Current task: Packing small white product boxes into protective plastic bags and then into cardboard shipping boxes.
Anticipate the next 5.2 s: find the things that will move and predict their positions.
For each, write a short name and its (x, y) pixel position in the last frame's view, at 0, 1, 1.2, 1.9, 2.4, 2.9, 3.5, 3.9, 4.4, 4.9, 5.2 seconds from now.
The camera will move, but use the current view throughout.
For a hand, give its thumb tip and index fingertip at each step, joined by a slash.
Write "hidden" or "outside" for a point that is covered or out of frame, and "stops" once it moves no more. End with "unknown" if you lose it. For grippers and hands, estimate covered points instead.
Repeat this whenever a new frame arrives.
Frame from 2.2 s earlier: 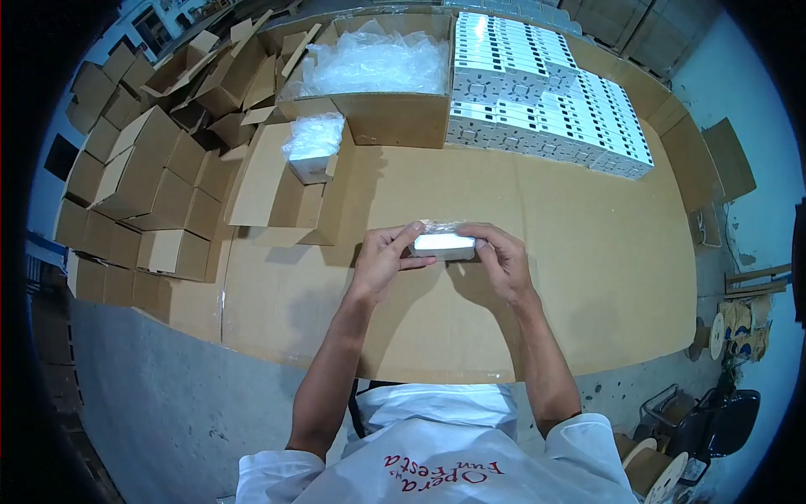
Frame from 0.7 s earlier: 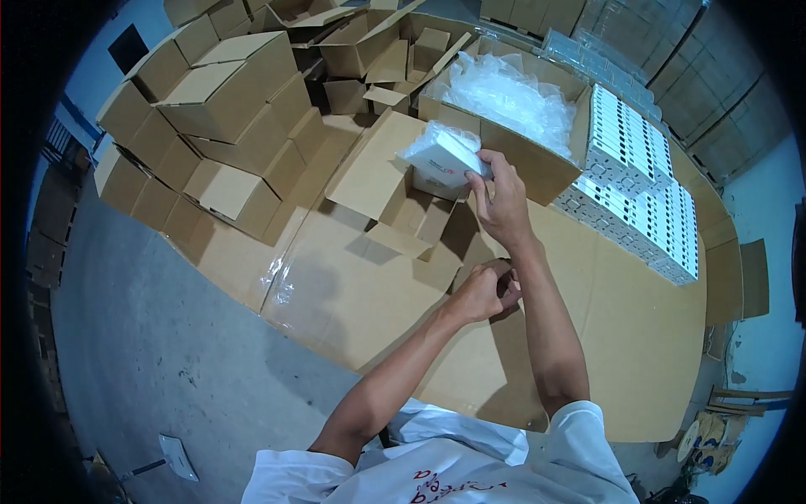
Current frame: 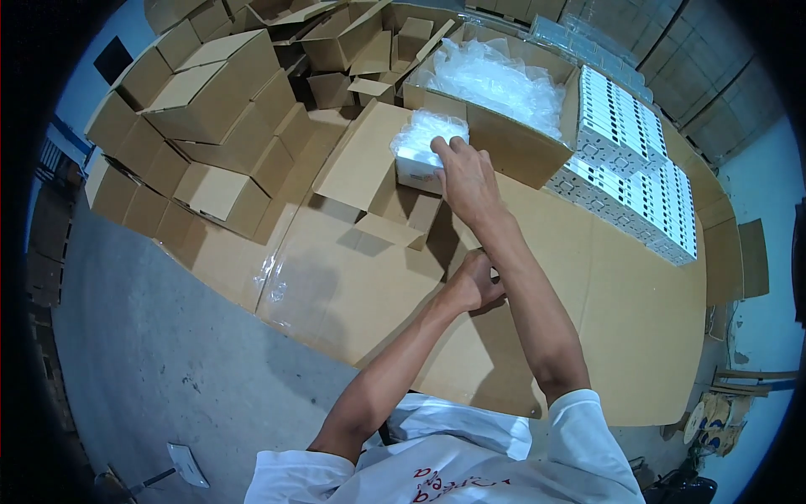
small white product box: hidden (699, 155) (703, 161) (696, 194) (584, 250) (593, 245) (593, 241) (595, 229) (596, 209) (595, 220) (594, 225)
clear plastic bag: hidden hidden hidden hidden hidden hidden hidden hidden (557, 51) (572, 42) (603, 49)
left hand: (513, 280)/(511, 265) (588, 247)/(590, 231) (596, 251)/(598, 235) (579, 255)/(578, 239) (562, 238)/(563, 227) (577, 250)/(580, 215) (587, 219)/(578, 183) (590, 63)/(580, 48) (551, 56)/(550, 50) (558, 36)/(552, 29) (590, 48)/(577, 33)
right hand: (440, 171)/(439, 154) (695, 156)/(699, 142) (698, 165)/(703, 152) (696, 206)/(701, 193) (595, 271)/(603, 253) (604, 262)/(616, 251) (599, 263)/(618, 237) (607, 250)/(621, 228) (608, 224)/(612, 209) (603, 236)/(608, 218) (603, 243)/(607, 225)

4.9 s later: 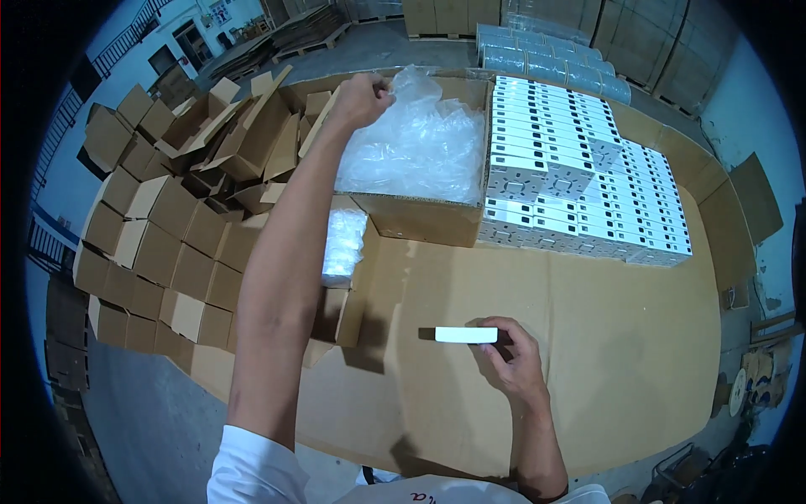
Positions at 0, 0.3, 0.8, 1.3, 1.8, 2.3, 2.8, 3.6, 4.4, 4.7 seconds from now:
small white product box: (466, 335) (462, 343) (470, 361) (464, 372) (456, 376) (456, 376) (456, 376) (456, 376) (471, 376) (468, 387)
clear plastic bag: (413, 96) (392, 121) (414, 400) (446, 424) (452, 441) (445, 469) (432, 461) (439, 436) (428, 410) (431, 418)
left hand: (389, 101)/(383, 93) (365, 141)/(350, 123) (391, 407)/(379, 378) (431, 428)/(427, 411) (436, 439)/(429, 415) (437, 442)/(442, 424) (417, 448)/(425, 423) (432, 452)/(430, 420) (423, 432)/(420, 404) (424, 433)/(422, 407)
right hand: (484, 347)/(486, 326) (480, 359)/(483, 336) (469, 383)/(476, 358) (478, 393)/(491, 364) (471, 441)/(471, 433) (464, 462)/(470, 455) (447, 464)/(445, 453) (482, 404)/(481, 392) (496, 406)/(505, 400) (492, 413)/(505, 404)

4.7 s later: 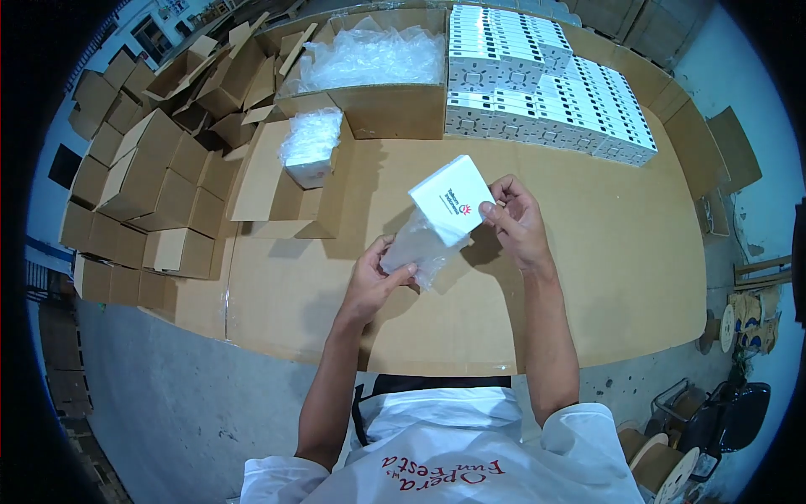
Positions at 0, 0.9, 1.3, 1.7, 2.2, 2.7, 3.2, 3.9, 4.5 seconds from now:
small white product box: (452, 199) (459, 209) (445, 213) (460, 197) (447, 213) (471, 177) (466, 178) (465, 193) (442, 206)
clear plastic bag: (419, 249) (427, 252) (425, 258) (425, 253) (436, 248) (434, 238) (420, 232) (424, 238) (427, 252)
left hand: (413, 265)/(408, 241) (419, 267)/(414, 245) (422, 264)/(421, 244) (421, 257)/(419, 239) (428, 252)/(419, 227) (424, 249)/(415, 228) (412, 249)/(403, 223) (414, 248)/(404, 223) (421, 252)/(415, 225)
right hand: (481, 208)/(492, 201) (483, 194)/(491, 180) (471, 197)/(480, 188) (491, 206)/(477, 212) (458, 242)/(453, 229) (477, 198)/(471, 196) (486, 195)/(493, 189) (494, 207)/(498, 200) (465, 208)/(461, 198)

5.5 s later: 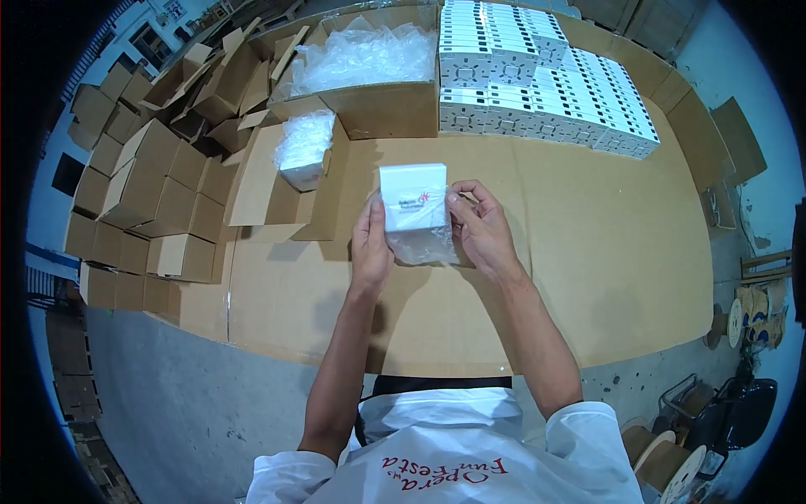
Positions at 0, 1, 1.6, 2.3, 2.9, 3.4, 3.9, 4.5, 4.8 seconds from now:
small white product box: (413, 198) (428, 216) (431, 205) (435, 230) (432, 251) (432, 239) (437, 250) (316, 157) (306, 182)
clear plastic bag: (418, 231) (430, 232) (431, 204) (435, 231) (433, 248) (432, 239) (437, 251) (313, 159) (305, 181)
left hand: (380, 203)/(396, 189) (385, 221)/(376, 203) (382, 188)/(369, 172) (395, 245)/(401, 235) (389, 264)/(401, 262) (381, 239)/(398, 240) (396, 278)/(397, 251) (358, 280)/(352, 260) (344, 280)/(341, 262)
right hand: (450, 195)/(446, 193) (461, 193)/(460, 191) (474, 181)/(472, 177) (446, 249)/(435, 241) (445, 269)/(441, 261) (434, 268)/(426, 249) (428, 276)/(428, 261) (266, 195)/(268, 179) (249, 204)/(246, 189)

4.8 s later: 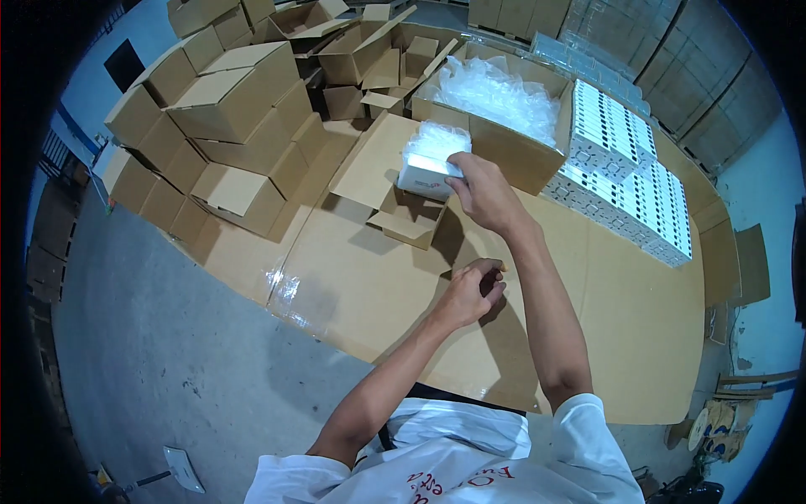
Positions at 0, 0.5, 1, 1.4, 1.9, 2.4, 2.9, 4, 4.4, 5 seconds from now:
small white product box: hidden hidden hidden hidden (665, 149) (670, 161) (558, 238) (550, 233) stops
left hand: (501, 284)/(500, 268) (495, 283)/(498, 271) (526, 269)/(522, 258) (562, 249)/(563, 242) (577, 243)/(579, 235) (568, 250)/(566, 239) (548, 232)/(550, 224) (561, 232)/(558, 210) (593, 136)/(586, 122) (514, 56)/(508, 45)
right hand: (451, 180)/(452, 164) (445, 185)/(439, 170) (480, 167)/(486, 157) (669, 135)/(671, 129) (678, 153)/(683, 146) (689, 173)/(692, 162) (604, 252)/(608, 233) (581, 245)/(593, 242) (581, 244)/(598, 231) (591, 229)/(611, 202)

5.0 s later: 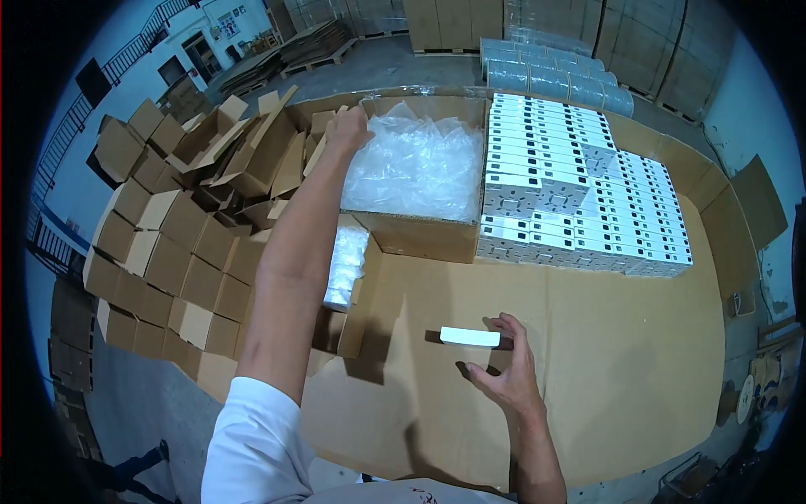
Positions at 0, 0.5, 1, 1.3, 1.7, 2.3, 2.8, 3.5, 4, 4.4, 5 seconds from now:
small white product box: (470, 338) (470, 338) (470, 338) (470, 338) (470, 338) (470, 338) (470, 338) (460, 340) (468, 357) (460, 395) (443, 402)
clear plastic bag: (375, 129) (338, 111) (412, 436) (419, 460) (425, 489) (425, 488) (425, 464) (425, 451) (421, 450) (426, 456) (418, 457)
left hand: (365, 132)/(357, 119) (320, 99)/(310, 84) (377, 423)/(377, 398) (394, 442)/(397, 422) (419, 473)/(424, 456) (415, 464)/(415, 448) (413, 472)/(412, 440) (413, 460)/(410, 436) (410, 459)/(406, 437) (411, 460)/(407, 437) (410, 463)/(411, 443)
right hand: (466, 366)/(500, 316) (462, 394)/(503, 334) (441, 452)/(478, 428) (441, 462)/(456, 445) (435, 489)/(451, 456) (446, 487)/(461, 482) (449, 483)/(458, 477) (454, 409)/(450, 395) (460, 449)/(474, 445) (452, 467)/(463, 461) (437, 463)/(448, 457)

